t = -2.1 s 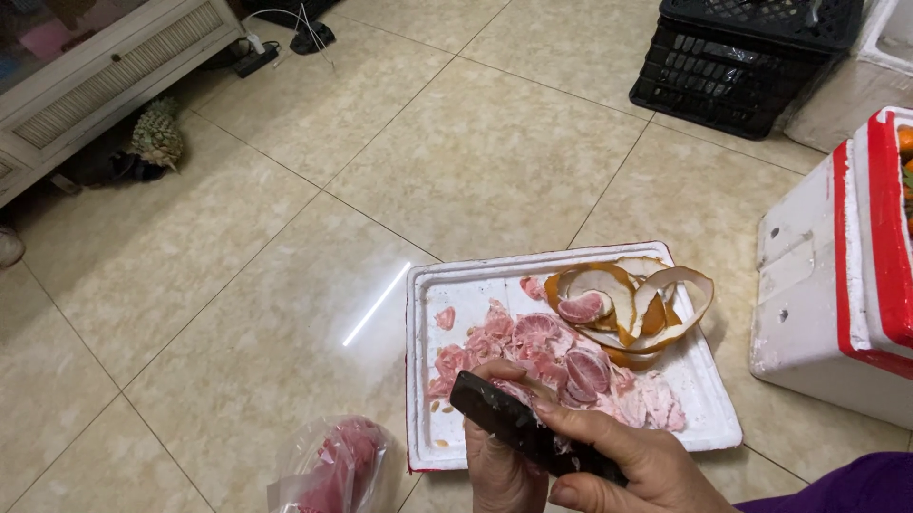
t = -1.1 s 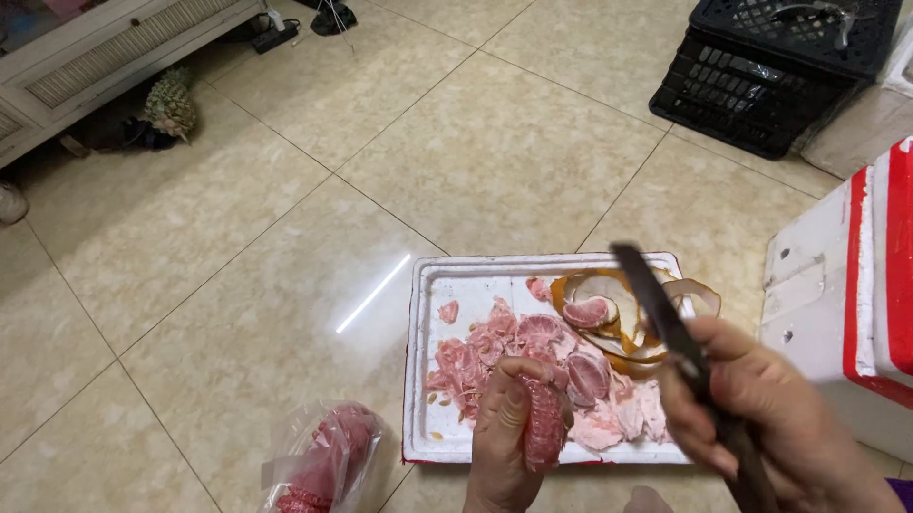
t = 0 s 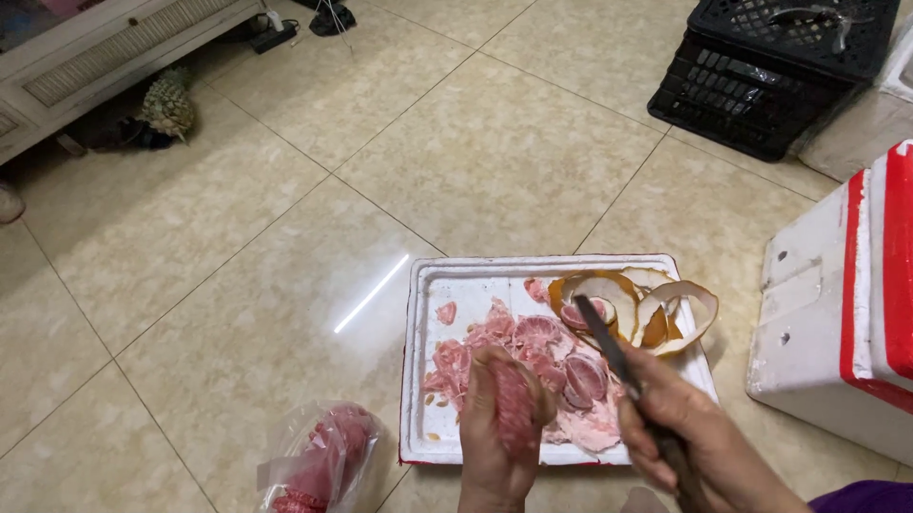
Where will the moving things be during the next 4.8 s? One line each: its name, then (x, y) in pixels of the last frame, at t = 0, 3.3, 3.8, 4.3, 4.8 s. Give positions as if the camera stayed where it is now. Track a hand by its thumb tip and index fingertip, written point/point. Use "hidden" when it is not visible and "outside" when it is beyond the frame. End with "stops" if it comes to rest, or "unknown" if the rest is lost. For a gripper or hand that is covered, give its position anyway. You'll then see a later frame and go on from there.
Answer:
dark-bladed knife with wooden handle: (642, 403) hidden hidden (664, 450) (673, 409)
left hand: (487, 363)/(508, 362) (308, 449)/(312, 438) (269, 471)/(276, 458) (310, 447)/(313, 456) (559, 369)/(569, 369)

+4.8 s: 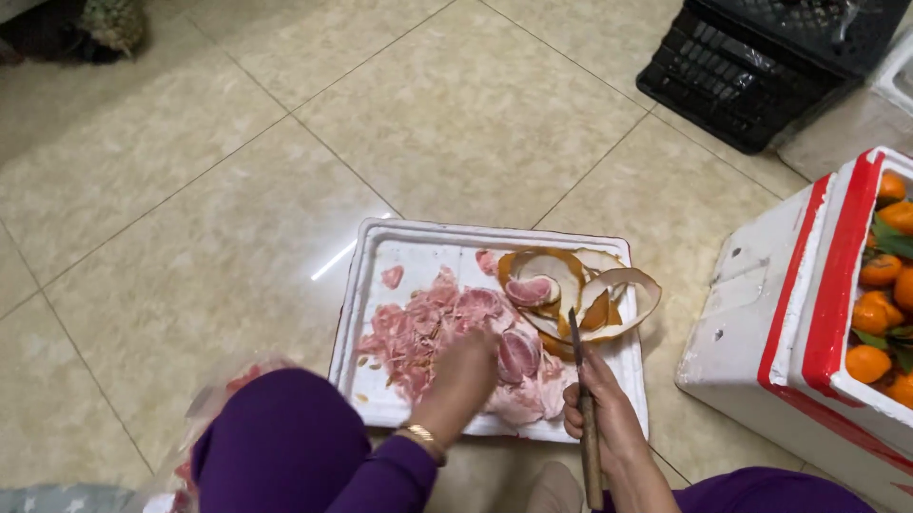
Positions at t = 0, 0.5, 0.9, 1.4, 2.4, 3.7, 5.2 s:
dark-bladed knife with wooden handle: (586, 406) (654, 329) (663, 281) (723, 241) outside (503, 438) (542, 371)
pink pomelo segment with membrane and seeds: (529, 291) (529, 291) (522, 275) (539, 285) (627, 376) (498, 377) (457, 368)
left hand: (481, 355)/(492, 356) (536, 330)/(535, 324) (537, 279)/(533, 275) (524, 270)/(541, 275) (623, 343)/(612, 374) (508, 328)/(496, 361) (441, 328)/(451, 344)
right hand: (582, 367)/(579, 343) (614, 348)/(610, 358) (613, 340)/(602, 332) (588, 335)/(569, 299) (632, 462)/(618, 408) (544, 420)/(533, 357) (536, 336)/(545, 351)

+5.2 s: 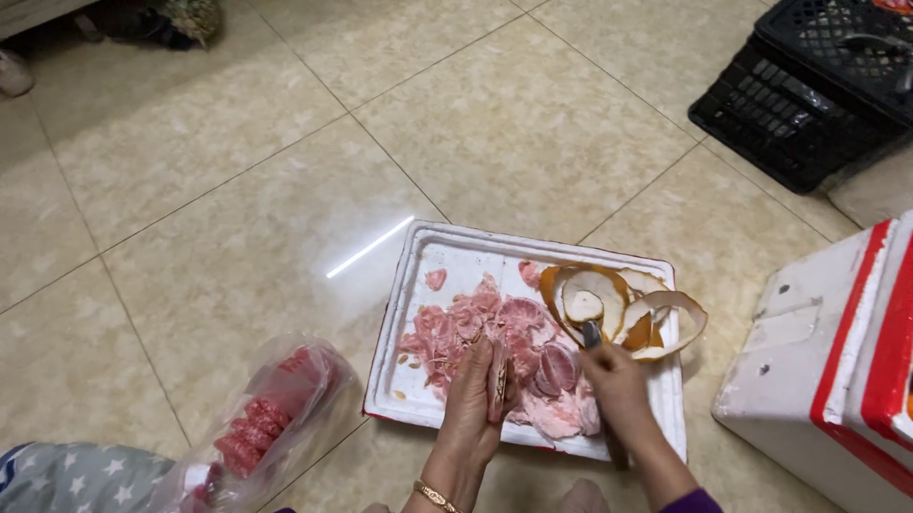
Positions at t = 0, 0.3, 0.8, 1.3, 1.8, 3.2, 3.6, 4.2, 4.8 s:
dark-bladed knife with wooden handle: (606, 392) (597, 333) stops
pink pomelo segment with membrane and seeds: (498, 380) (512, 380) (526, 378) (541, 373) (496, 363) (526, 382) (506, 375) (533, 370) (539, 368)
left hand: (487, 339)/(494, 356) (499, 342)/(504, 354) (497, 337)/(555, 357) (538, 363)/(551, 347) (468, 341)/(496, 311) (527, 341)/(529, 347) (502, 341)/(505, 339) (523, 351)/(513, 327) (525, 353)/(519, 338)
right hand: (573, 357)/(582, 373) (525, 379)/(522, 369) (545, 371)/(537, 371) (549, 371)/(551, 381) (555, 369)/(537, 389) (573, 353)/(572, 361) (569, 360)/(572, 359) (569, 352)/(572, 315) (566, 355)/(562, 341)

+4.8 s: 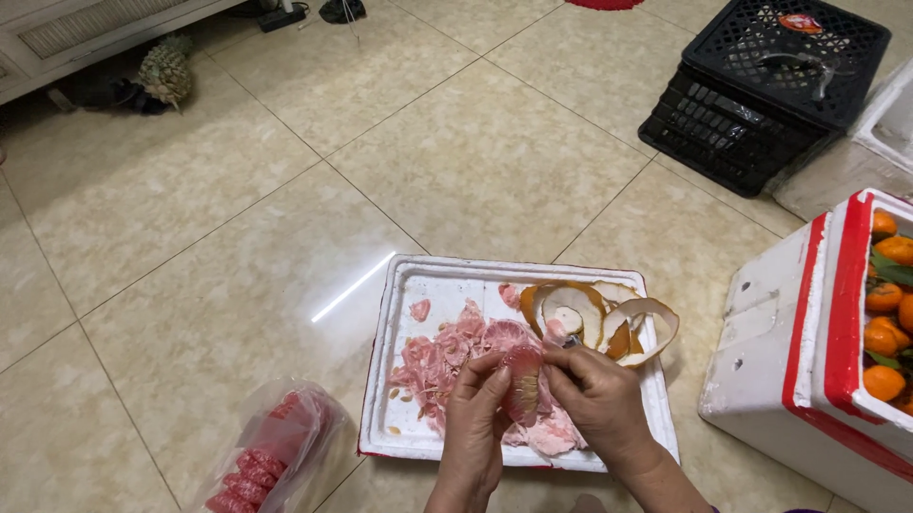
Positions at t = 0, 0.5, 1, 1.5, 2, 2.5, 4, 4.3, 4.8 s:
left hand: (508, 372)/(501, 358) (513, 373)/(505, 359) (520, 379)/(515, 363) (514, 373)/(524, 368) (508, 370)/(512, 353) (511, 372)/(515, 354) (527, 379)/(521, 354) (537, 385)/(529, 355) (510, 366)/(521, 352)
right hand: (546, 369)/(540, 356) (561, 371)/(549, 347) (567, 370)/(556, 365) (555, 373)/(556, 373) (551, 377)/(547, 368) (556, 374)/(552, 370) (557, 379)/(556, 382) (547, 384)/(546, 382) (568, 379)/(563, 376)

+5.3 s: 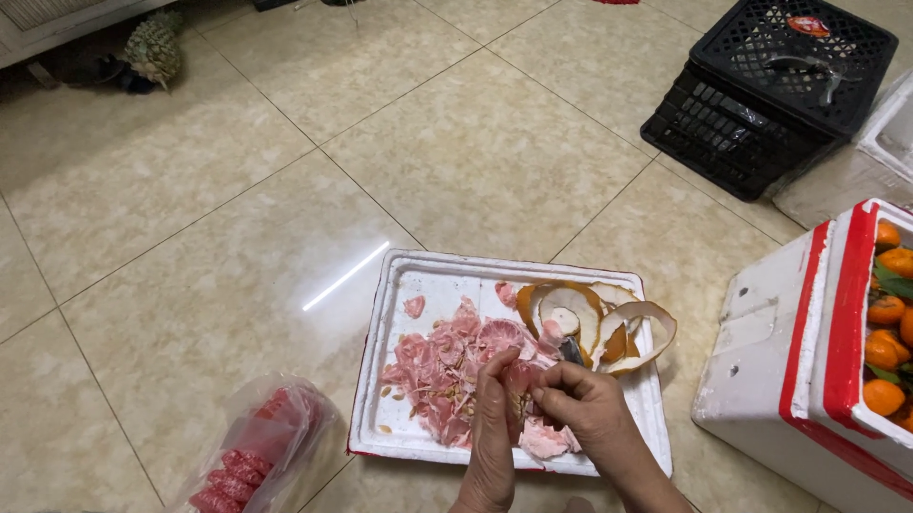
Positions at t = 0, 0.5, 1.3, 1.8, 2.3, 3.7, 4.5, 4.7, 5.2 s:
pink pomelo segment with membrane and seeds: (516, 395) (521, 403) (520, 404) (533, 400) (487, 396) (469, 398) (423, 385) (435, 383) (479, 393)
left hand: (489, 380)/(517, 354) (485, 376)/(529, 367) (495, 370)/(529, 375) (529, 384)/(537, 376) (470, 368)/(491, 357) (462, 370)/(470, 350) (399, 352)/(416, 346) (381, 360)/(428, 334) (462, 365)/(471, 354)
right hand: (532, 393)/(537, 396) (533, 393)/(533, 396) (539, 393)/(536, 394) (547, 387)/(551, 392) (550, 397)/(530, 413) (493, 398)/(475, 353) (475, 410)/(481, 362) (481, 386)/(484, 372) (488, 378)/(493, 382)

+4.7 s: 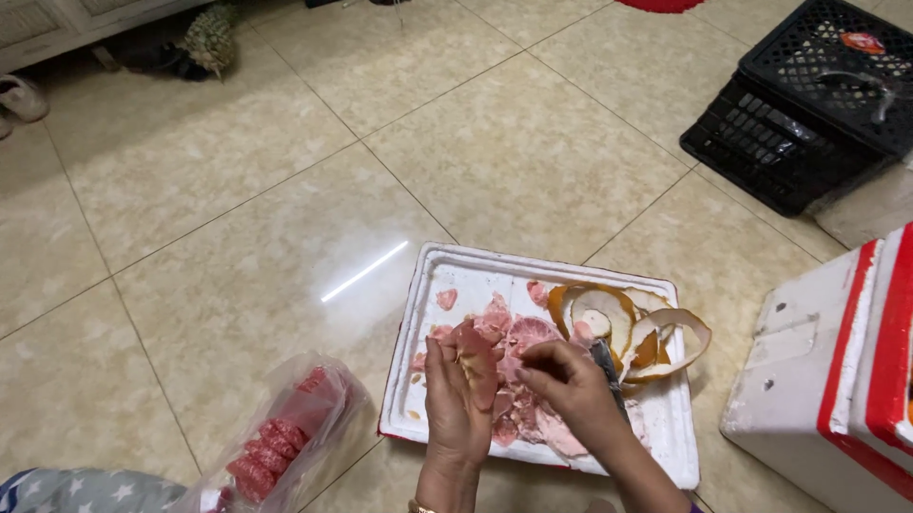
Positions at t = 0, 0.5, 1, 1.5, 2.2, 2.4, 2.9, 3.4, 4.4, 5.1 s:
pink pomelo segment with membrane and seeds: (476, 368) (518, 381) (522, 383) (531, 374) (521, 370) (527, 379) (520, 379) (512, 381) (494, 372) (509, 377)
left hand: (428, 341)/(471, 321) (504, 352)/(512, 343) (502, 351)/(512, 346) (525, 355)/(524, 344) (511, 349)/(504, 339) (511, 351)/(509, 340) (506, 348)/(508, 338) (496, 344)/(502, 336) (467, 343)/(490, 333) (481, 334)/(513, 334)
right hand: (520, 374)/(522, 362) (527, 367)/(532, 372) (529, 371)/(529, 375) (540, 368)/(549, 374) (547, 360)/(540, 356) (530, 373)/(534, 367) (524, 379)/(529, 380) (538, 382)/(536, 374) (525, 381)/(515, 364) (527, 384)/(530, 370)

